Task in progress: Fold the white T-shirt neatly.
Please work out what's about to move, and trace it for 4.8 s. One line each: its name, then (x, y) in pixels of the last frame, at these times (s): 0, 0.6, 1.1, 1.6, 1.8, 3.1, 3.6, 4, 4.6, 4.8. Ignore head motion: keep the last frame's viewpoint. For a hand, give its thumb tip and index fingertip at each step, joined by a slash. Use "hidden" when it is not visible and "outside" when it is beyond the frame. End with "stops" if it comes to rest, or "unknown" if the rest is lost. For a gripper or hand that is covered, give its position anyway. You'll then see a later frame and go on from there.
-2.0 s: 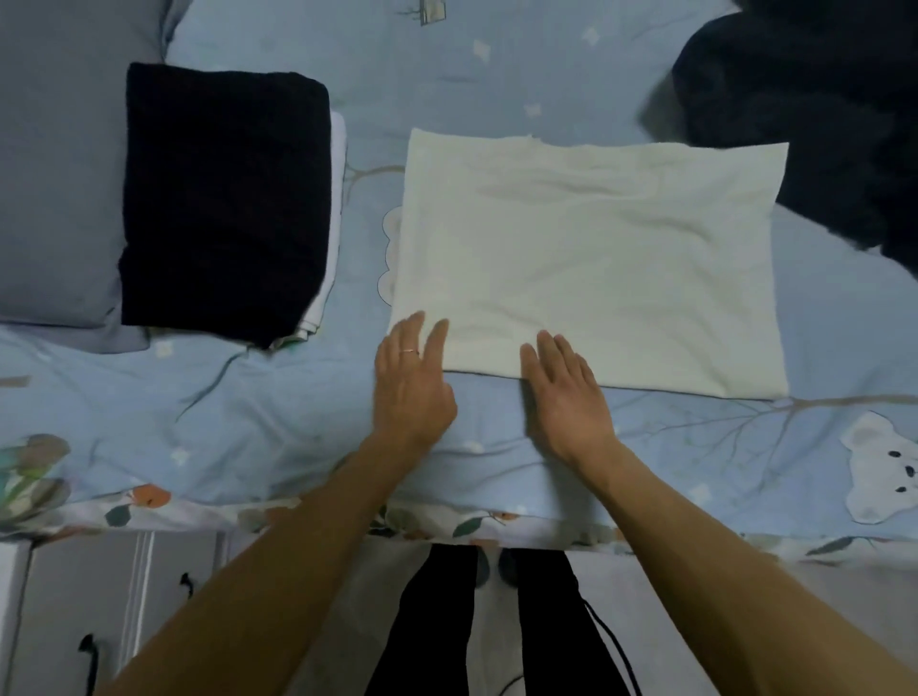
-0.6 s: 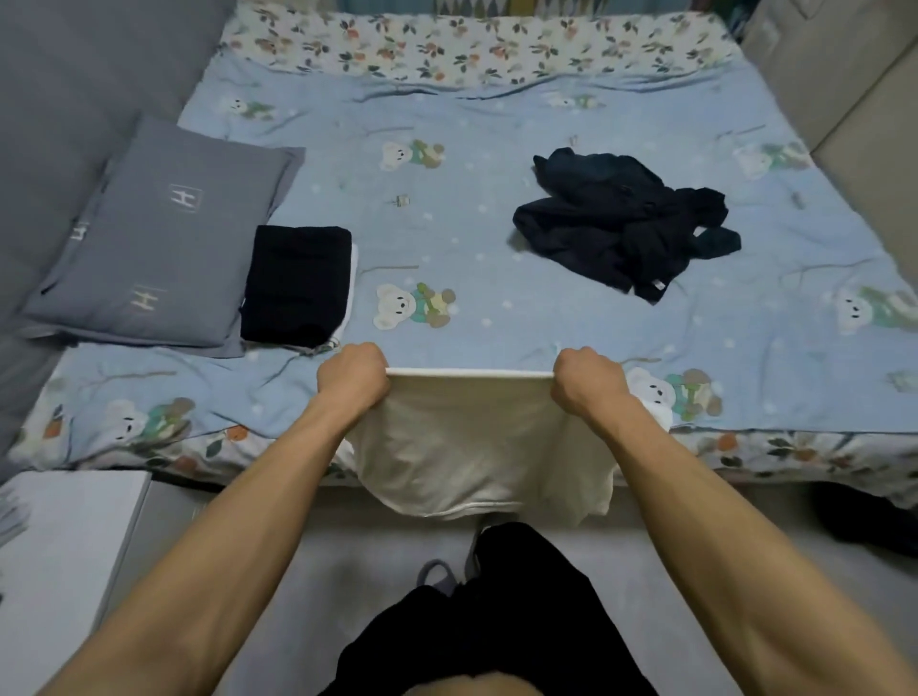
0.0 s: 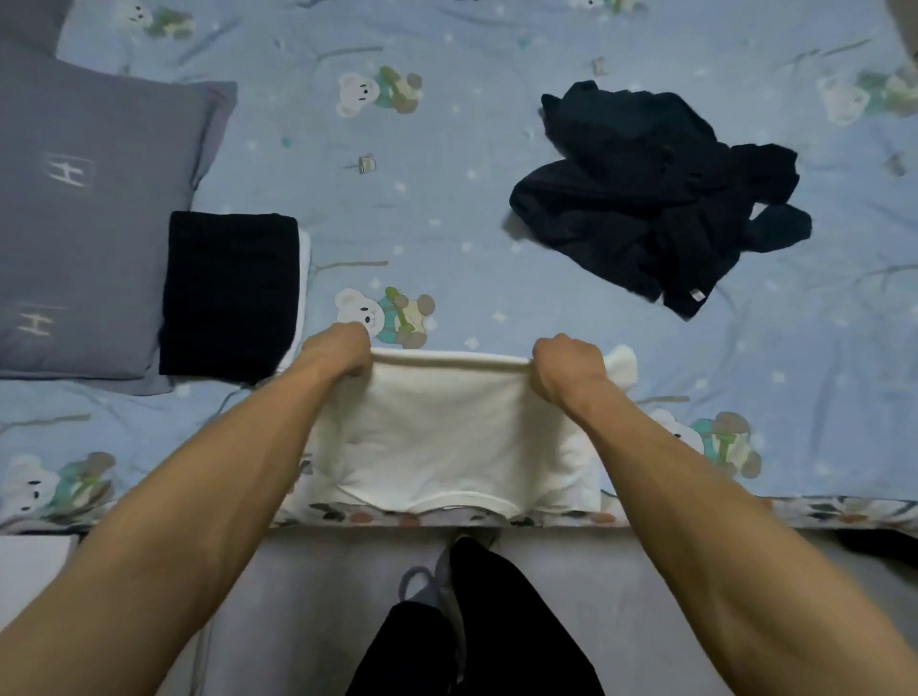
white T-shirt: (462, 431) (453, 395) (448, 394) (443, 402) (443, 402) (458, 403) (400, 389) (390, 387) stops
left hand: (351, 366)/(356, 362) (322, 380)/(332, 384) (345, 317)/(343, 316) (376, 351)/(380, 334) (442, 358)/(443, 331) (491, 352)/(500, 347) (348, 355)/(357, 344) (335, 354)/(343, 345) (319, 429)/(340, 412) (319, 434)/(352, 421)
right hand: (548, 367)/(544, 362) (446, 367)/(446, 358) (392, 361)/(395, 351) (427, 369)/(432, 351) (475, 365)/(477, 337) (519, 419)/(531, 429) (361, 408)/(369, 416) (334, 414)/(346, 422) (434, 424)/(422, 409) (455, 435)/(429, 412)

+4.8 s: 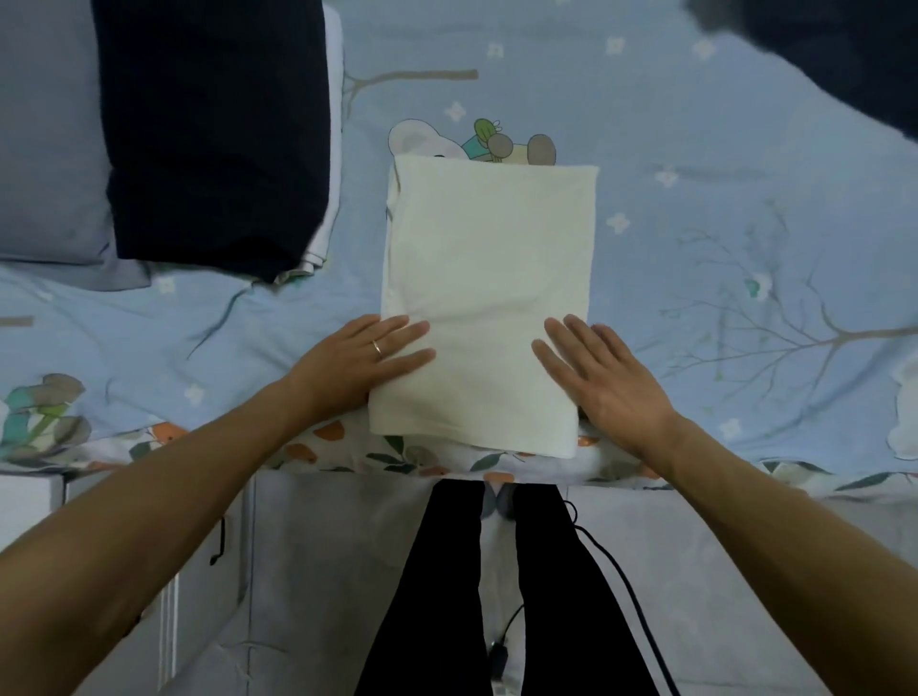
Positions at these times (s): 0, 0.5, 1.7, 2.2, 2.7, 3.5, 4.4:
white T-shirt: (485, 304) (489, 252) (488, 228) (493, 227) (497, 229) (508, 235) outside
left hand: (377, 363)/(425, 345) (409, 242)/(412, 249) (397, 188)/(386, 220) (420, 194)/(396, 164) (488, 221)/(476, 171) (471, 238)/(474, 218) (42, 74)/(47, 19)
right hand: (589, 374)/(546, 336) (596, 232)/(588, 267) (568, 173)/(588, 176) (591, 162)/(618, 148) (520, 225)/(536, 174) (530, 250)/(537, 235) (143, 20)/outside

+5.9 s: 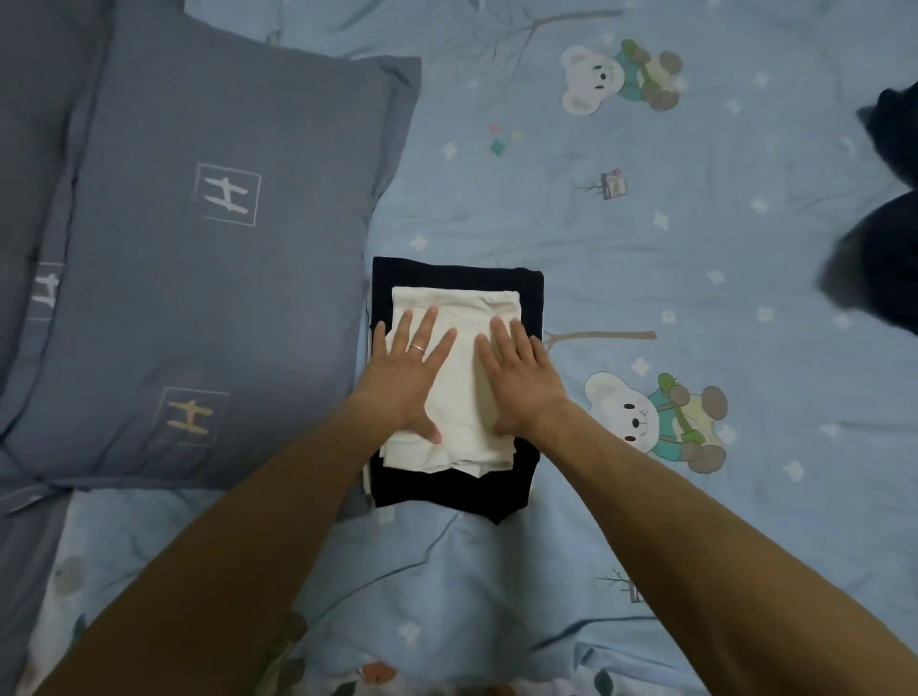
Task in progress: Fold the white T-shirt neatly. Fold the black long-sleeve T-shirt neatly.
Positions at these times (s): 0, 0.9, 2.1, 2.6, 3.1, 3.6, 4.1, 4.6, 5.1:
bundle of dark navy and teal clothes: (892, 230) (892, 230) (892, 230) outside outside outside outside outside outside
left hand: (439, 429)/(447, 321) outside outside outside outside outside unknown
right hand: (507, 405)/(488, 330) outside outside outside outside outside unknown

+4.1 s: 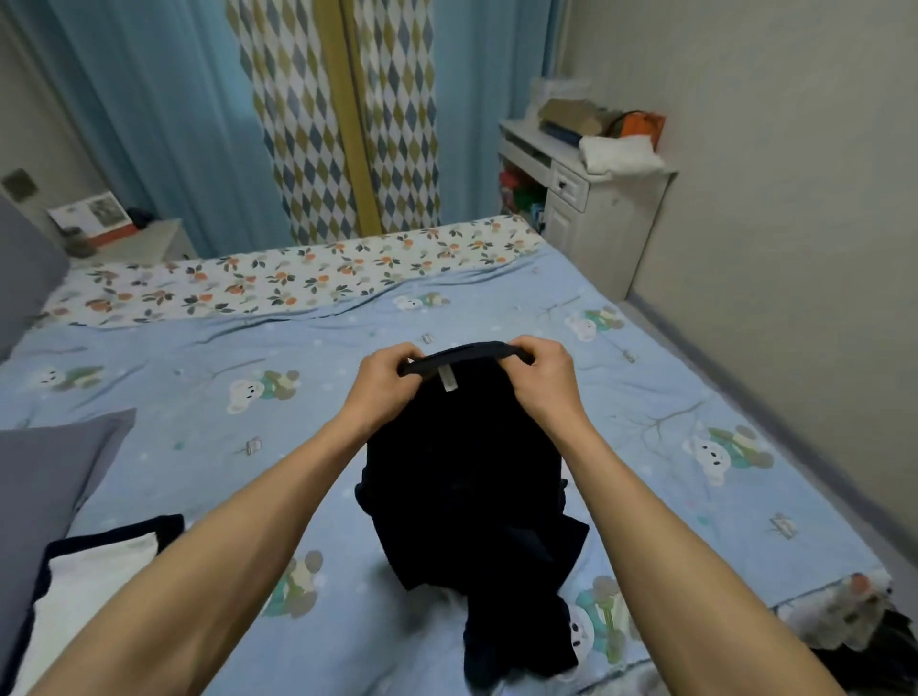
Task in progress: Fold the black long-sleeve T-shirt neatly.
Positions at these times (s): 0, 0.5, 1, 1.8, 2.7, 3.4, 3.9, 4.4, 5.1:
black T-shirt with sparkly logo: (462, 466) (360, 431) (206, 485) outside outside outside outside (305, 689) (331, 668)
bundle of dark navy and teal clothes: (519, 610) (517, 511) stops
left hand: (415, 377)/(426, 375) (252, 367)/(273, 367) (6, 387)/(23, 388) outside outside outside outside (151, 560)/(154, 572) (332, 536)/(336, 531)
right hand: (502, 358)/(497, 367) (419, 305)/(406, 314) (341, 345)/(342, 373) (434, 683)/(403, 635) outside outside outside (336, 513)/(347, 523) (406, 548)/(416, 524)

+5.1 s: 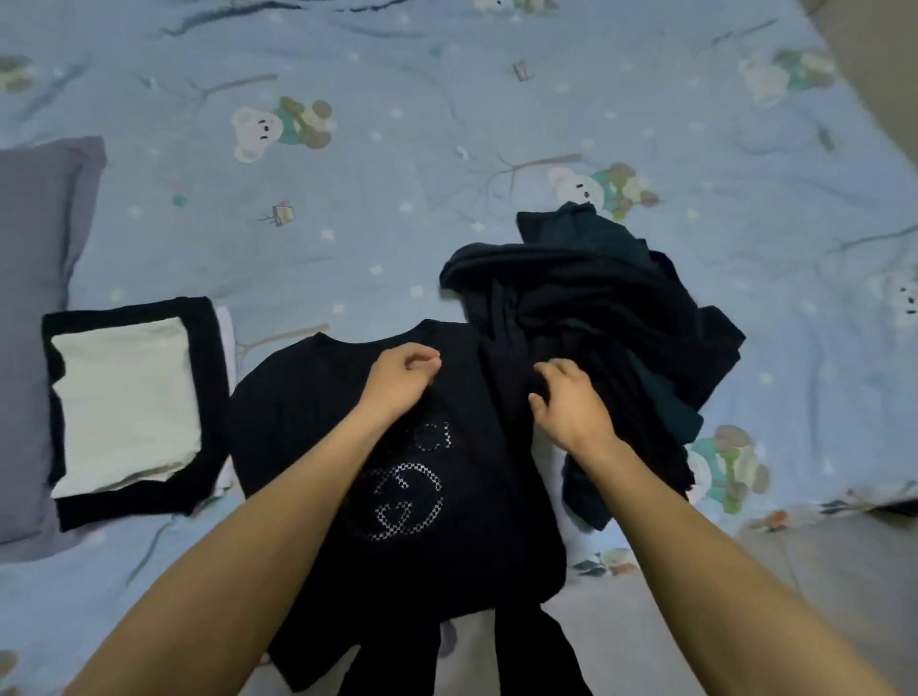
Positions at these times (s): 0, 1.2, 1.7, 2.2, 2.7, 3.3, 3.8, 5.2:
black T-shirt with sparkly logo: (409, 488) (409, 488) (409, 488) (409, 488) (409, 488) (407, 465) (391, 468) (405, 483)
bundle of dark navy and teal clothes: (617, 337) (689, 301) (658, 305) (685, 291) (692, 302) stops
left hand: (429, 364)/(435, 359) (597, 321)/(593, 303) (564, 308)/(537, 285) (617, 296)/(610, 265) (558, 361)/(566, 336) (495, 355)/(500, 362) (453, 418)/(450, 413) (474, 533)/(483, 535)
right hand: (529, 391)/(538, 359) (654, 347)/(643, 309) (598, 360)/(604, 330) (660, 320)/(670, 293) (584, 369)/(585, 339) (535, 395)/(531, 383) (530, 450)/(532, 439) (566, 528)/(569, 521)

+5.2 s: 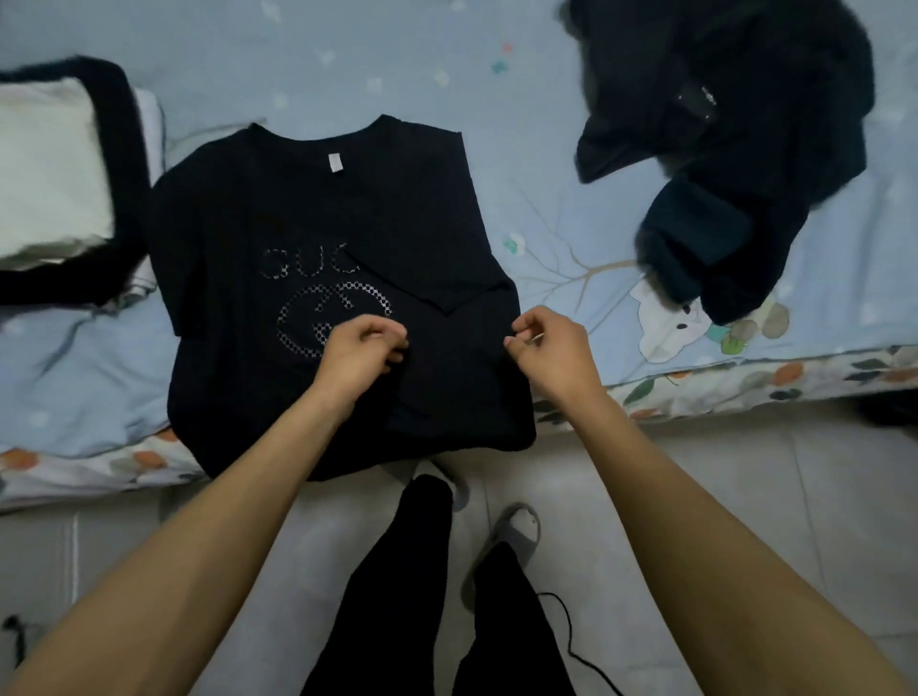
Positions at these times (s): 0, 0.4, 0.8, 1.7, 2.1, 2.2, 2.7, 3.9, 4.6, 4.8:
black T-shirt with sparkly logo: (344, 301) (344, 301) (342, 290) (341, 274) (317, 283) (304, 282) (303, 281) (341, 282) stops
left hand: (399, 337)/(408, 336) (393, 210)/(369, 195) (395, 217)/(389, 222) (228, 237)/(234, 248) (163, 252)/(196, 259) (145, 246)/(168, 247) (136, 234)/(149, 232) (184, 318)/(195, 303) (234, 309)/(222, 303) (221, 343)/(218, 337)
right hand: (510, 339)/(515, 334) (468, 200)/(465, 195) (431, 177)/(426, 166) (318, 195)/(324, 193) (244, 261)/(249, 263) (248, 262)/(253, 263) (263, 199)/(254, 227) (309, 282)/(308, 284) (322, 273)/(321, 254) (340, 289)/(344, 279)

